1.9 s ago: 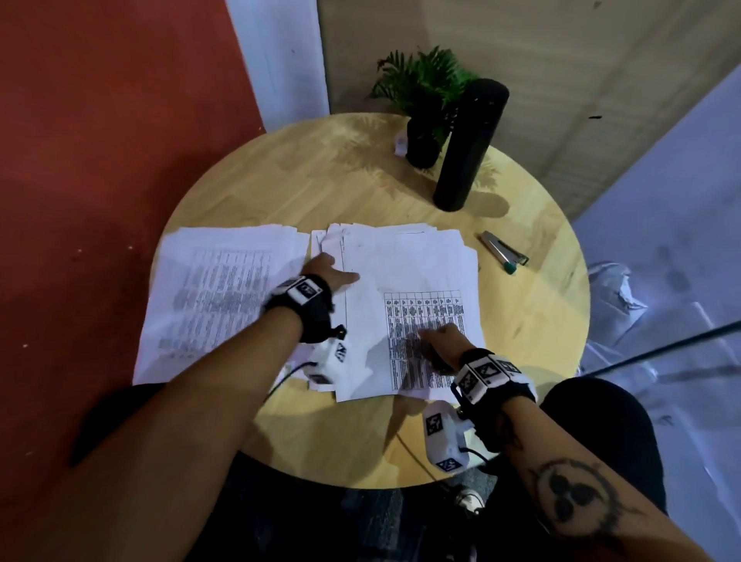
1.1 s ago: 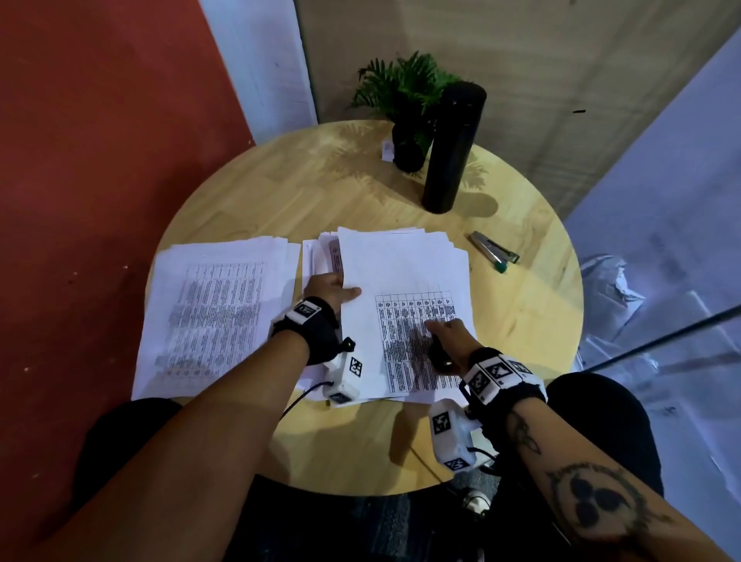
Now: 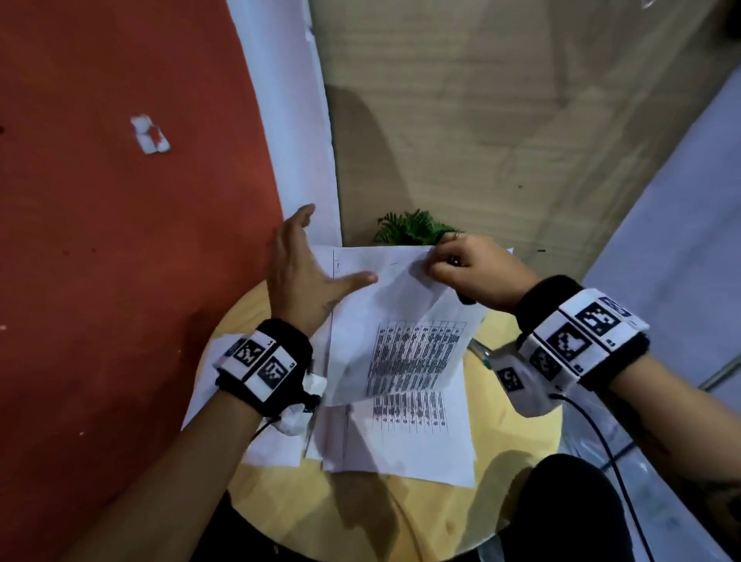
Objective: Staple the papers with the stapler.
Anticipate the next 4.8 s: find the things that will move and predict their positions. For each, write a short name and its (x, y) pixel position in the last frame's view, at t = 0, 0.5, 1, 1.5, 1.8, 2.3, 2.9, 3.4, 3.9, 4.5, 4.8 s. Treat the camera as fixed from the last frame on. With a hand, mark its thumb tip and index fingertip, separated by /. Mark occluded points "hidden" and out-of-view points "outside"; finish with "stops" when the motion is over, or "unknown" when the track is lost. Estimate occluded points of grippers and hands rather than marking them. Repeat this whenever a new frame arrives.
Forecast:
small black staple remover: (462, 290) (484, 256) (468, 267) (434, 288) (425, 268) (408, 243) (400, 246) (394, 247) (394, 246) (399, 241) (406, 239)
paper set with half-page table: (399, 324) (415, 299) (396, 295) (384, 316) (384, 322) (401, 339) (387, 333) (391, 332) (384, 337) (373, 330) (373, 335)
left hand: (378, 275)/(319, 215) (408, 221)/(389, 229) (378, 215)/(369, 218) (383, 238)/(369, 240) (379, 243)/(369, 249) (387, 249)/(386, 247) (397, 242)/(383, 247) (396, 232)/(378, 238) (395, 231)/(370, 237) (391, 237)/(380, 240) (392, 238)/(388, 233)
right hand: (425, 261)/(426, 273) (442, 221)/(438, 238) (438, 218)/(455, 219) (420, 299)/(426, 269) (404, 273)/(419, 245) (392, 267)/(383, 219) (397, 258)/(387, 232) (399, 253)/(385, 231) (398, 244)/(392, 227) (392, 244)/(393, 231) (388, 251)/(394, 229)

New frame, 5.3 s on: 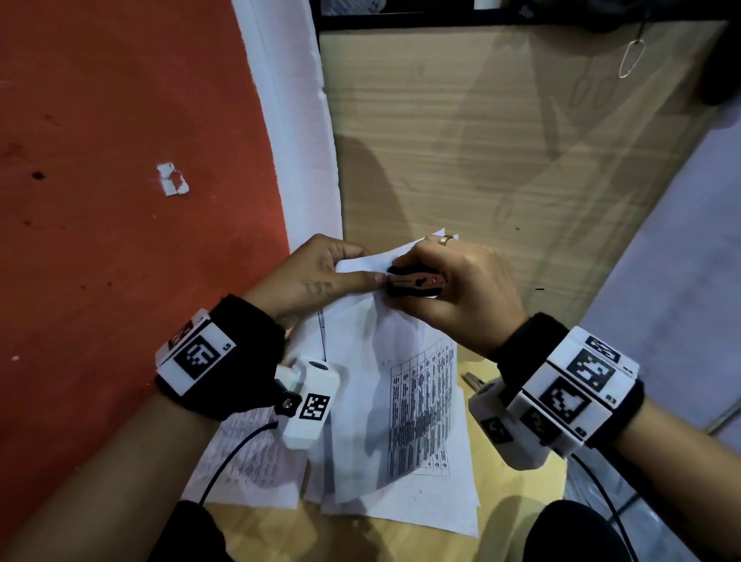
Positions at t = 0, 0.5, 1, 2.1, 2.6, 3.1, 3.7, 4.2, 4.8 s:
small black staple remover: (416, 282) (426, 271) (429, 336) (415, 296) (407, 297) (403, 294) (412, 287) (422, 286) (445, 311)
paper set with half-page table: (388, 371) (382, 344) (388, 338) (399, 355) (404, 369) (404, 376) (401, 362) (403, 362) (388, 351)
left hand: (391, 283)/(395, 281) (374, 270)/(369, 277) (379, 291)/(373, 291) (402, 283)/(383, 292) (402, 287)/(381, 295) (404, 288)/(388, 290) (402, 286)/(393, 286) (400, 286)/(397, 289) (370, 272)/(374, 271)
right hand: (384, 293)/(396, 271) (394, 286)/(410, 264) (421, 337)/(422, 315) (404, 310)/(400, 278) (409, 301)/(397, 279) (400, 294)/(402, 283) (398, 290)/(403, 276) (393, 298)/(402, 276) (418, 322)/(430, 305)

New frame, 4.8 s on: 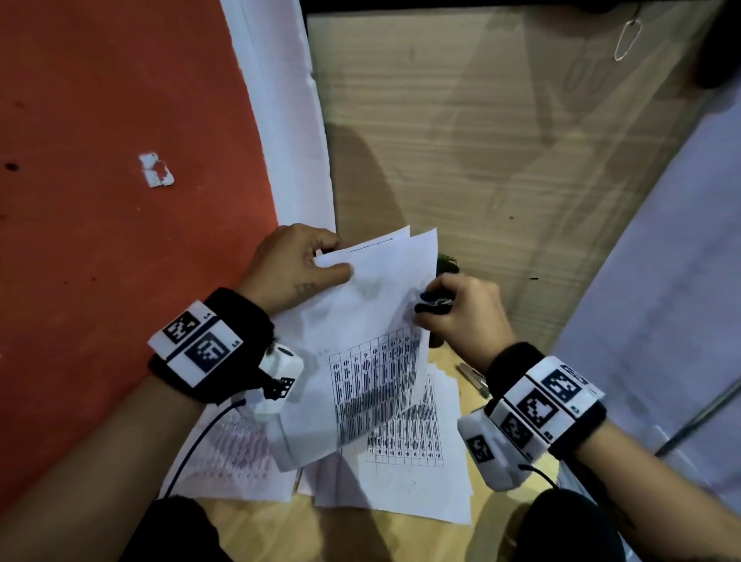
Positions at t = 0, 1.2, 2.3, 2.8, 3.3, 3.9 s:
small black staple remover: (435, 302) (405, 294) (417, 443) (417, 448) (436, 398) (433, 330)
paper set with half-page table: (359, 348) (317, 325) (280, 370) (231, 463) stops
paper set with long printed table: (403, 461) (403, 461) (403, 461) (403, 461) (398, 416) (398, 368)
left hand: (356, 263)/(362, 262) (301, 319)/(290, 296) (323, 364)/(311, 348) (366, 389)/(350, 388) (365, 376)/(364, 367) (358, 332)/(326, 330)
right hand: (408, 313)/(420, 296) (412, 305)/(402, 286) (402, 446)/(402, 456) (402, 447)/(412, 448) (412, 408)/(426, 391) (416, 357)/(413, 320)

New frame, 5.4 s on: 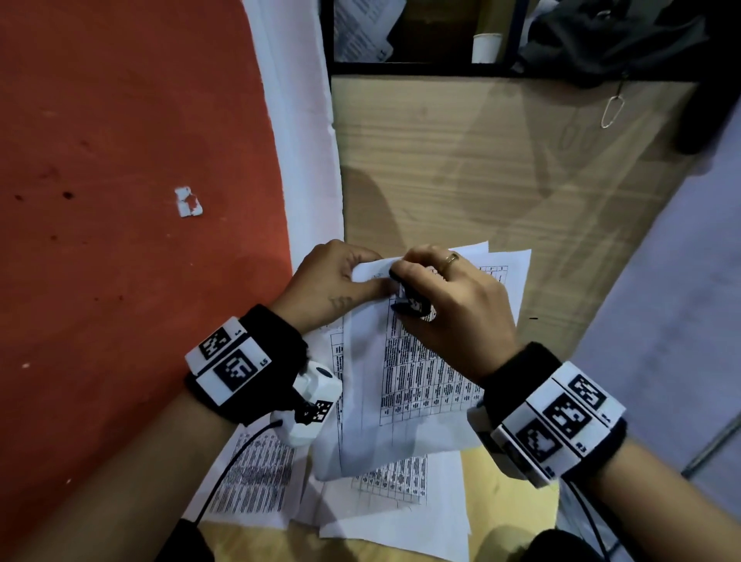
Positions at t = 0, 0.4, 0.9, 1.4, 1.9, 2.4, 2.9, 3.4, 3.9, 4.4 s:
small black staple remover: (415, 301) (407, 301) (408, 299) (419, 291) (429, 286) (430, 318) (424, 310) (430, 308) (425, 290) (416, 292)
paper set with long printed table: (405, 365) (400, 365) (401, 365) (405, 356) (409, 346) (390, 347) (386, 347) (396, 353) (394, 353) (399, 358)
left hand: (406, 281)/(381, 289) (404, 279)/(379, 288) (402, 290)/(392, 290) (401, 286)/(405, 281) (409, 273)/(388, 285) (384, 279)/(379, 277) (401, 292)/(383, 277) (408, 281)/(398, 279) (405, 278)/(394, 282) (414, 273)/(390, 283)
right hand: (401, 305)/(393, 275) (405, 297)/(391, 280) (403, 295)/(403, 285) (401, 298)/(402, 279) (407, 292)/(415, 277) (422, 335)/(415, 306) (411, 342)/(402, 300) (413, 338)/(408, 295) (410, 308)/(409, 271) (408, 300)/(402, 269)

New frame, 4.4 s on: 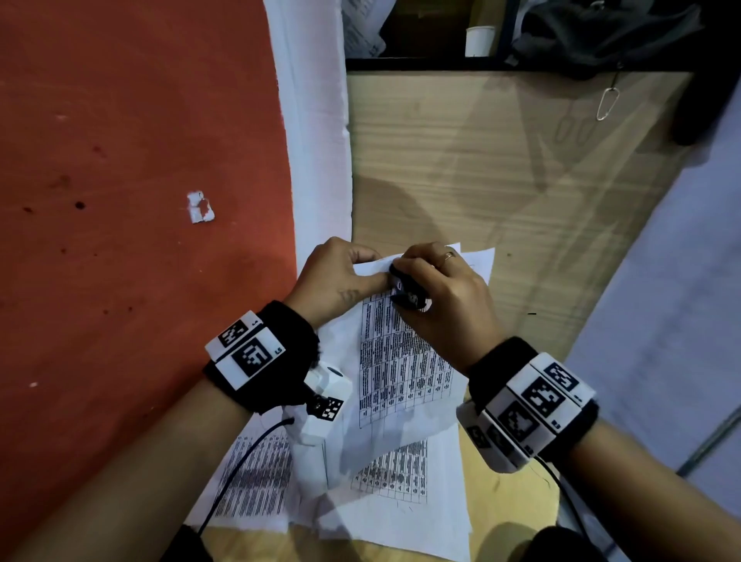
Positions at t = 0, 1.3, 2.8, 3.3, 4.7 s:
small black staple remover: (410, 291) (415, 287) (447, 319) (456, 311) (418, 473)
paper set with long printed table: (394, 359) (395, 373) (374, 339) (383, 321) (269, 430)
left hand: (407, 272)/(384, 283) (407, 283)/(403, 282) (370, 282)/(369, 282) (318, 258)/(308, 251) (229, 406)/(216, 396)
right hand: (402, 299)/(395, 268) (398, 287)/(402, 273) (423, 340)/(430, 314) (445, 334)/(437, 302) (396, 478)/(422, 476)

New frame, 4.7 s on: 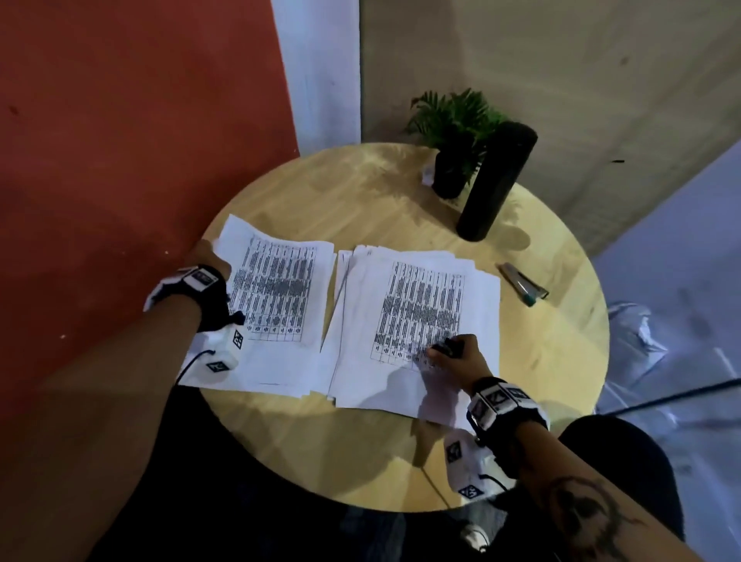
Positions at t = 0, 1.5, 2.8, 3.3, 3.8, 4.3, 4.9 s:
small black staple remover: (447, 348) (488, 279) (609, 149) (566, 118) (568, 110) (558, 111) (545, 101)
paper set with long printed table: (269, 301) (201, 481) stops
paper set with dense printed table: (411, 330) (425, 307) (489, 224) (496, 259) (515, 262) (505, 259) (513, 259)
left hand: (223, 265)/(207, 251) (407, 285)/(394, 272) (511, 121)/(468, 134) (522, 106)/(489, 120) (571, 75)/(461, 89) (572, 80)/(462, 107) (527, 79)/(541, 54)
right hand: (421, 350)/(451, 351) (454, 292)/(473, 269) (531, 219)/(552, 121) (531, 163)/(534, 56) (538, 146)/(531, 42) (530, 139)/(526, 60) (515, 106)/(527, 67)

